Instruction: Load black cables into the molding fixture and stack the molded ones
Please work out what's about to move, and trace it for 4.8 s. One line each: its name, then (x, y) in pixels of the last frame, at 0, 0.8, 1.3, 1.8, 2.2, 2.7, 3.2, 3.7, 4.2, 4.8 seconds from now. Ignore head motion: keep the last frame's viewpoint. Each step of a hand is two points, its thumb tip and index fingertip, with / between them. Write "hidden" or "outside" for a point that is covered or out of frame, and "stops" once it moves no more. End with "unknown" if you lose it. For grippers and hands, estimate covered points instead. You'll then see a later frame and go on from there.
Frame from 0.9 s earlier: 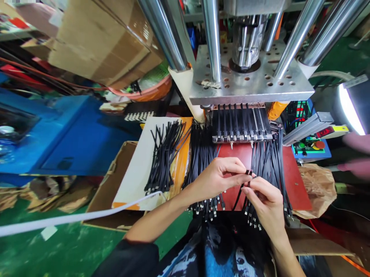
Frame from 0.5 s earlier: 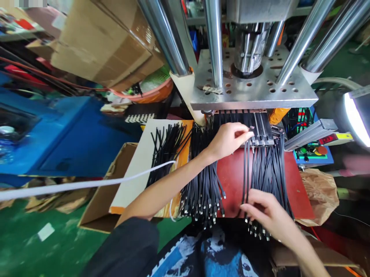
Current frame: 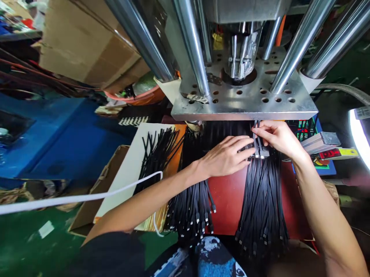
left hand: (248, 158)/(256, 148) (255, 166)/(259, 150) (262, 154)/(260, 134) (258, 135)/(257, 121) (251, 121)/(249, 123) (246, 132)/(250, 128) (196, 231)/(201, 229) (197, 224)/(198, 229) (197, 221)/(198, 225) (200, 229)/(201, 225)
right hand: (251, 131)/(257, 138) (252, 126)/(258, 132) (268, 140)/(258, 127) (264, 128)/(256, 116) (265, 127)/(255, 118) (263, 120)/(255, 110) (319, 246)/(323, 242) (281, 233)/(284, 236) (272, 226)/(274, 224) (270, 223)/(270, 215)

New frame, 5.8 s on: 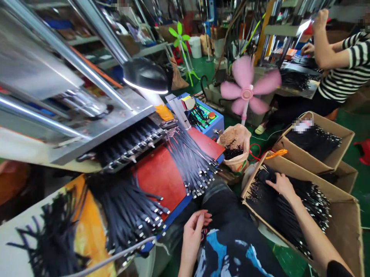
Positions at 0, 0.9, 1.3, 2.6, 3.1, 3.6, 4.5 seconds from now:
smartphone: (268, 175) (267, 177) (267, 178) (265, 179) (267, 168) hidden hidden
right hand: (268, 178)/(274, 176) (269, 186)/(274, 176) (269, 186)/(274, 178) (268, 187)/(272, 179) (267, 171)/(267, 165) (213, 148)/(212, 147) (197, 143)/(201, 144)

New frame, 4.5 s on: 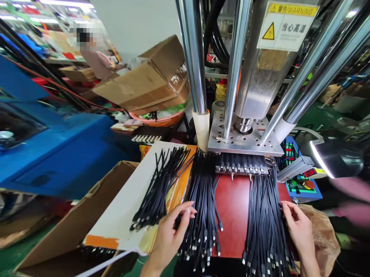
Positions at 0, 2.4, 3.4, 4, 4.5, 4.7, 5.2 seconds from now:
bunch of molded black cables: hidden (234, 156) (253, 234) (220, 258) (159, 187) (163, 181) (163, 181)
left hand: (189, 213)/(193, 205) (205, 222)/(213, 219) (263, 269)/outside outside (136, 227)/(141, 207) (134, 237)/(137, 215) (225, 231)/(233, 236)
right hand: (284, 206)/(281, 205) (239, 144)/(239, 145) (344, 213)/(340, 205) (226, 238)/(218, 238) (169, 175)/(179, 174) (212, 209)/(217, 206) (243, 250)/(251, 264)

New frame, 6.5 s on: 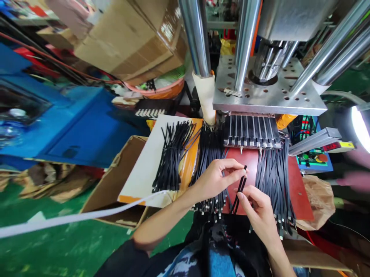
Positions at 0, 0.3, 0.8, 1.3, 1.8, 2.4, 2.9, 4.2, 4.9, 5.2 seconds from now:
pair of flat black cables: (239, 192) (240, 192) (226, 168) (228, 127) (231, 129) (233, 128) (231, 132) (231, 128) stops
pair of flat black cables: hidden hidden hidden hidden hidden hidden hidden (248, 189) (240, 181) (248, 191)
left hand: (246, 172)/(248, 173) (248, 176)/(244, 177) (232, 134)/(231, 137) (225, 146)/(232, 137) (230, 151)/(237, 142) (236, 143)/(236, 128) (235, 115)/(232, 116) (251, 187)/(254, 197) (244, 189)/(244, 199) (246, 207)/(247, 221)
right hand: (240, 194)/(238, 203) (242, 188)/(240, 192) (227, 194)/(233, 204) (226, 124)/(235, 130) (231, 122)/(235, 121) (244, 125)/(237, 117) (243, 109)/(240, 108) (249, 225)/(258, 239) (239, 210)/(235, 215) (249, 189)/(249, 185)

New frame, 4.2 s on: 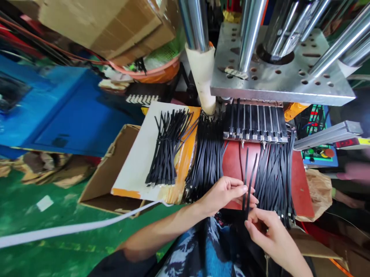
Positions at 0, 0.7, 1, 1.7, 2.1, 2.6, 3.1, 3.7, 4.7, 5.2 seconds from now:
pair of flat black cables: (249, 186) (240, 179) (248, 189) (242, 195) (236, 167) (248, 121) (249, 120) (251, 122) (246, 117) (246, 117)
pair of flat black cables: hidden hidden hidden hidden hidden hidden hidden hidden (246, 175) (232, 187)
left hand: (252, 187)/(254, 196) (244, 187)/(244, 197) (246, 205)/(246, 219) (257, 182)/(260, 182) (244, 138)/(246, 138) (239, 129)/(247, 116) (245, 148)/(250, 134) (251, 118)/(250, 106) (215, 164)/(205, 173) (242, 200)/(233, 214)
right hand: (248, 223)/(256, 237) (238, 210)/(233, 216) (250, 188)/(250, 182) (244, 194)/(243, 202) (230, 201)/(234, 211) (243, 111)/(248, 119) (245, 108)/(251, 114) (257, 108)/(251, 105) (244, 185)/(245, 189) (235, 208)/(236, 211)

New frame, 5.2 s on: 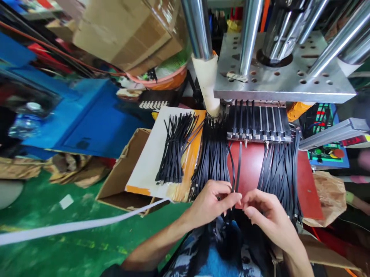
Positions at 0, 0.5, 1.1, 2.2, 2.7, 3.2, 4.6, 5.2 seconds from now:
pair of flat black cables: (235, 185) (262, 181) (255, 190) (268, 119) (269, 122) (263, 123) (265, 119) (265, 119)
pair of flat black cables: hidden hidden hidden hidden hidden hidden (265, 179) (258, 187)
left hand: (244, 197)/(236, 211) (258, 205)/(254, 198) (268, 175)/(265, 179) (258, 142)/(262, 133) (267, 144)/(268, 126) (265, 107)/(263, 107) (255, 198)/(255, 195) (272, 173)/(271, 175)
right hand: (238, 204)/(240, 208) (252, 191)/(251, 201) (252, 185)/(252, 193) (263, 115)/(263, 118) (276, 129)/(266, 120) (273, 103)/(266, 97) (257, 184)/(256, 194) (263, 186)/(262, 187)

